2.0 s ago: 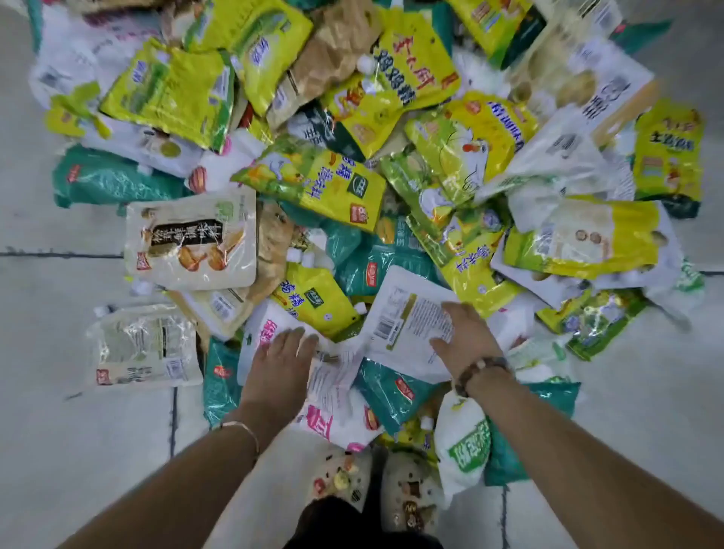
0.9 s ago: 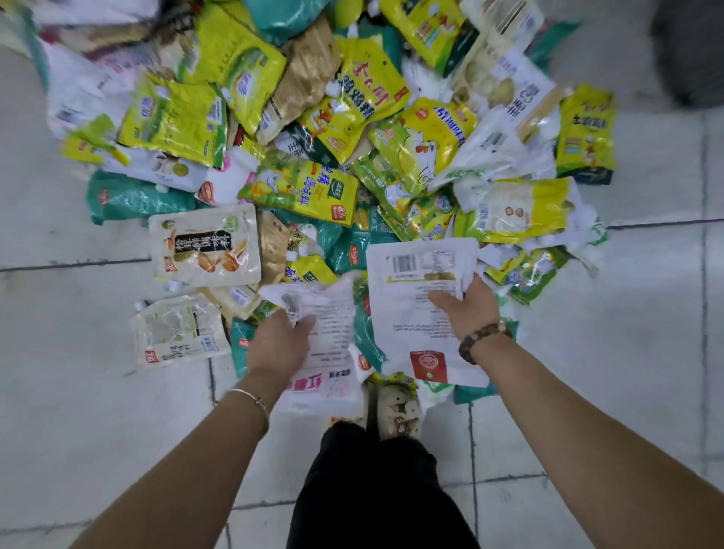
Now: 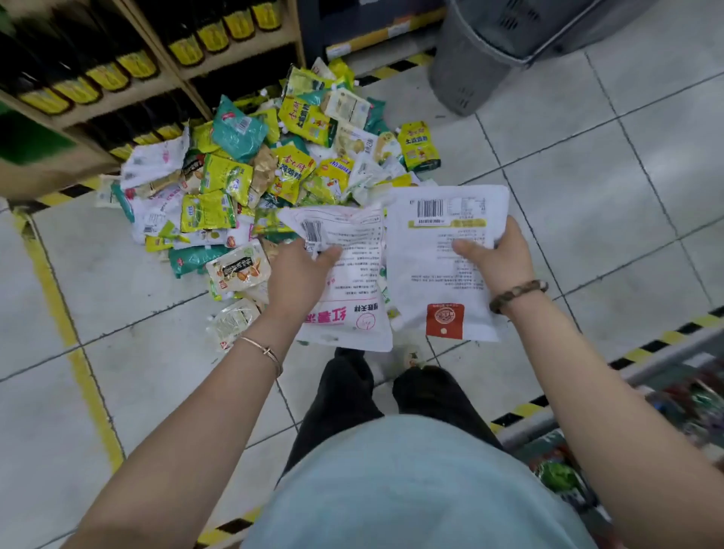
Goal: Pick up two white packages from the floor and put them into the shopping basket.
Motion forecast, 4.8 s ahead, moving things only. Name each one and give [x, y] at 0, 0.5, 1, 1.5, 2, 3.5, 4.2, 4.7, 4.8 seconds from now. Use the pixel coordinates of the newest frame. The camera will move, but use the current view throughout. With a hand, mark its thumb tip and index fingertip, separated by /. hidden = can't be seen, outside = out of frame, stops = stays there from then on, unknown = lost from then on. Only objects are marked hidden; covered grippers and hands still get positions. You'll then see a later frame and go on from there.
white starch bag with pink lettering: [343, 275] [488, 259] [645, 188] [663, 36] outside [455, 73] [432, 82] stops
white pouch with red logo: [443, 263] [605, 264] outside outside outside [481, 52] [461, 71] [461, 65] [461, 57]
left hand: [336, 240]/[322, 258] [509, 227]/[496, 242] [684, 143]/[643, 159] outside outside [455, 70]/[456, 66] [428, 73]/[425, 74] [430, 73]/[420, 71] [435, 71]/[423, 68]
right hand: [454, 238]/[469, 218] [645, 230]/[653, 223] outside outside outside [481, 41]/[480, 40] [464, 58]/[464, 58] [468, 56]/[471, 51] [472, 52]/[470, 47]

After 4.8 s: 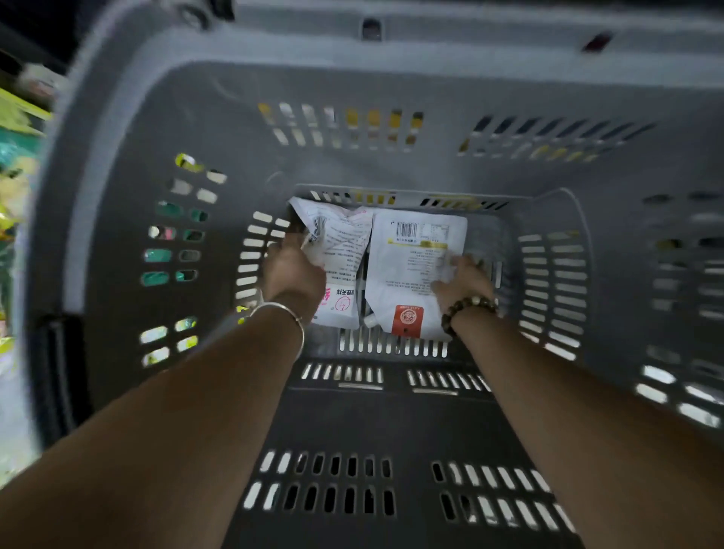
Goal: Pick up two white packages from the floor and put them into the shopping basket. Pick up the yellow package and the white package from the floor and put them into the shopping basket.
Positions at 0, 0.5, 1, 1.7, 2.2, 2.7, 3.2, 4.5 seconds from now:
yellow pouch with lime-green edge: [23, 468] [23, 468] [23, 468] [23, 468] [54, 447] [57, 453] outside [46, 432]
white corn starch bag with green label: hidden outside outside outside outside [25, 408] [6, 430] [437, 443]
left hand: [314, 269]/[305, 238] [272, 436]/[238, 357] outside outside [9, 462]/[20, 481] [23, 457]/[36, 456] outside outside
right hand: [435, 280]/[452, 256] [370, 391]/[382, 306] outside outside/[6, 473] outside [3, 407]/[38, 370] [3, 426]/[22, 427] [491, 462]/outside

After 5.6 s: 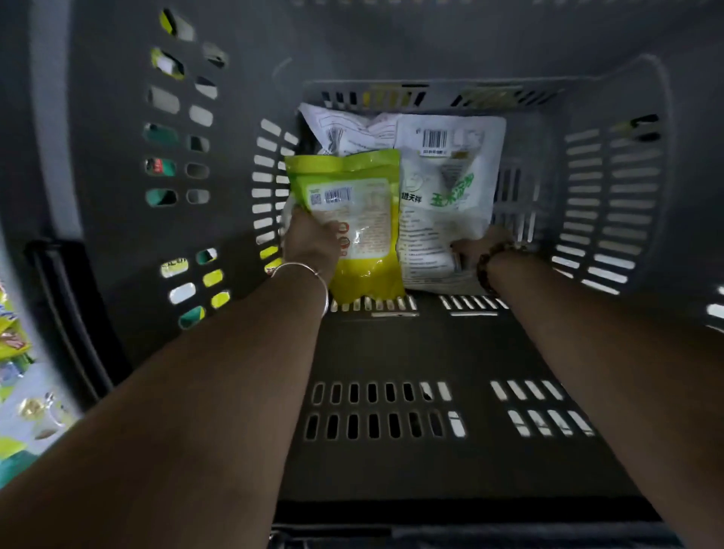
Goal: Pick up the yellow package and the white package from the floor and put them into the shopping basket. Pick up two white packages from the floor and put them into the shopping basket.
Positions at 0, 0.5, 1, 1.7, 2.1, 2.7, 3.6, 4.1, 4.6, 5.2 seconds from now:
yellow pouch with lime-green edge: [351, 224] [352, 217] [349, 219] [335, 198] stops
white mushroom seasoning pouch: [109, 433] [109, 433] [109, 433] [109, 433] [109, 433] [109, 433] [141, 390] [103, 435] outside outside
white starch bag with pink lettering: [123, 351] [123, 351] [123, 351] [123, 351] [123, 351] [123, 351] [122, 352] [125, 367] [47, 455] outside
left hand: [332, 222]/[320, 208] [365, 249]/[358, 170] [337, 230]/[355, 174] [366, 231]/[318, 170] outside [2, 540]/outside [121, 400]/[143, 397] [85, 442]/[91, 439] outside outside
right hand: [445, 241]/[474, 231] [422, 242]/[438, 179] [394, 245]/[438, 177] [450, 218]/[465, 160] [289, 283]/[298, 170] [54, 481]/[50, 436] [114, 372]/[181, 338] [133, 368]/[160, 343] [31, 418]/[57, 381] unknown

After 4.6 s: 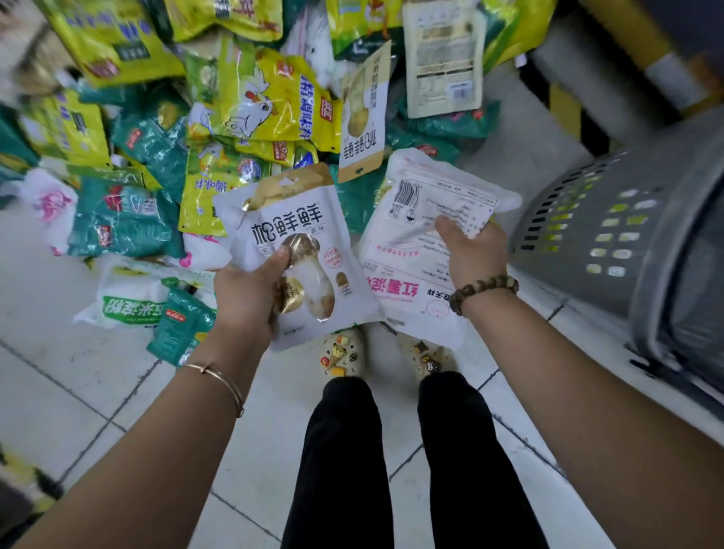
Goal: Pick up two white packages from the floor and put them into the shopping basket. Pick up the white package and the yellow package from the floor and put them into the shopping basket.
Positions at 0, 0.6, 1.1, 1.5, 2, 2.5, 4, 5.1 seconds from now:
white mushroom seasoning pouch: [303, 260] [609, 257] outside [713, 248] [643, 243] [672, 244] [659, 236] [659, 236]
white starch bag with pink lettering: [430, 243] outside outside outside [708, 285] outside [688, 270] [688, 270]
left hand: [286, 246]/[281, 245] [609, 229]/[602, 215] outside outside/[712, 231] [641, 230]/[646, 228] [656, 257]/[679, 222] outside [366, 331]/[348, 296]
right hand: [440, 214]/[449, 203] outside outside outside outside [712, 292]/outside outside [480, 295]/[478, 276]

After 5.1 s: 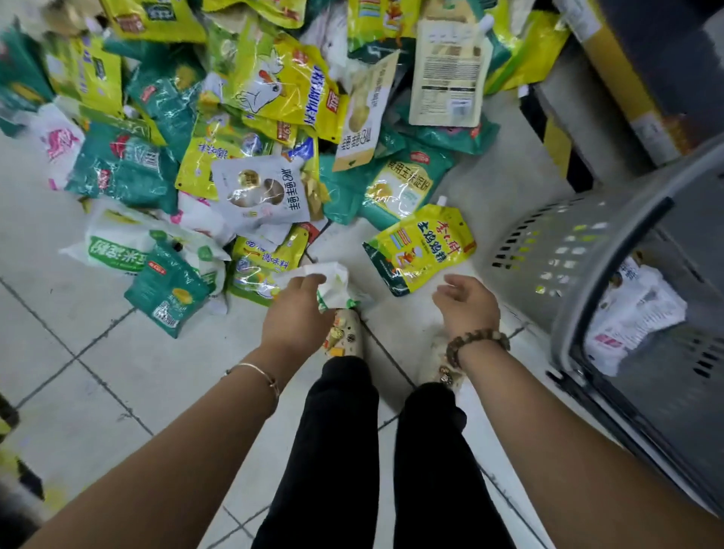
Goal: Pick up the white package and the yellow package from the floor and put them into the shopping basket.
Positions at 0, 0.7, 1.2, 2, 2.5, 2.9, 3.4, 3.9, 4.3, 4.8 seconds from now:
white corn starch bag with green label: [322, 284] [333, 283] [318, 273] [358, 235] outside [671, 304] [592, 307] [619, 310] [596, 304] [613, 303]
yellow chicken bouillon spout pouch: [421, 248] [421, 244] [428, 245] [558, 263] outside outside [642, 344] [666, 343] [646, 335] [663, 337]
left hand: [326, 309]/[317, 275] [327, 292]/[313, 257] [326, 265]/[306, 277] [361, 247]/[344, 264] [705, 287]/[667, 289] [639, 303]/[640, 309] [584, 321]/[566, 310] [597, 334]/[643, 298] [568, 332]/[626, 285] [599, 323]/[641, 284]
right hand: [434, 294]/[438, 278] [409, 250]/[411, 255] [420, 252]/[430, 266] [557, 296]/[594, 316] outside [715, 386]/outside [630, 357]/[637, 354] [622, 350]/[674, 324] [579, 345]/[647, 313] [618, 329]/[656, 315]

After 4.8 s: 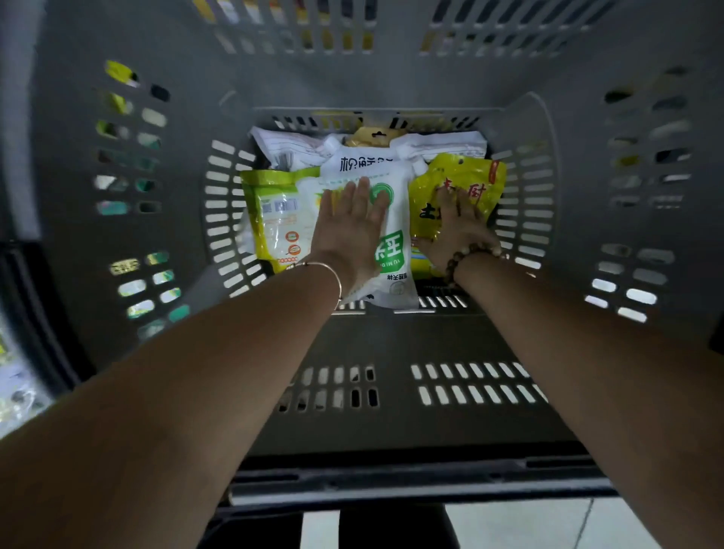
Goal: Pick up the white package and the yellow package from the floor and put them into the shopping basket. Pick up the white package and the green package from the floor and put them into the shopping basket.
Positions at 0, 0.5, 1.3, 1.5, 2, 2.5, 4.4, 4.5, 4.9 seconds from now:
white corn starch bag with green label: [364, 232] [347, 274] stops
yellow chicken bouillon spout pouch: [455, 209] [441, 237] stops
white mushroom seasoning pouch: [26, 403] [26, 403] [26, 403] [26, 403] [45, 396] [17, 438] [281, 216] [279, 212] [288, 202]
teal-green corn starch bag: [126, 284] [126, 284] [126, 284] [126, 284] [143, 280] [98, 320] [373, 205] [373, 197] [383, 201]
left hand: [379, 258]/[378, 183] [119, 328]/[95, 265] [41, 416]/[19, 396] [52, 397]/[13, 382] [47, 387]/outside outside [268, 179]/[261, 193] [268, 182]/[262, 197] [323, 224]/[288, 168]
right hand: [414, 237]/[444, 183] [265, 279]/[304, 187] [128, 345]/[156, 317] [154, 303]/[180, 280] [123, 266]/[176, 253] [97, 294]/[114, 286] [437, 144]/[436, 125] [429, 146]/[436, 127] [367, 238]/[382, 150]

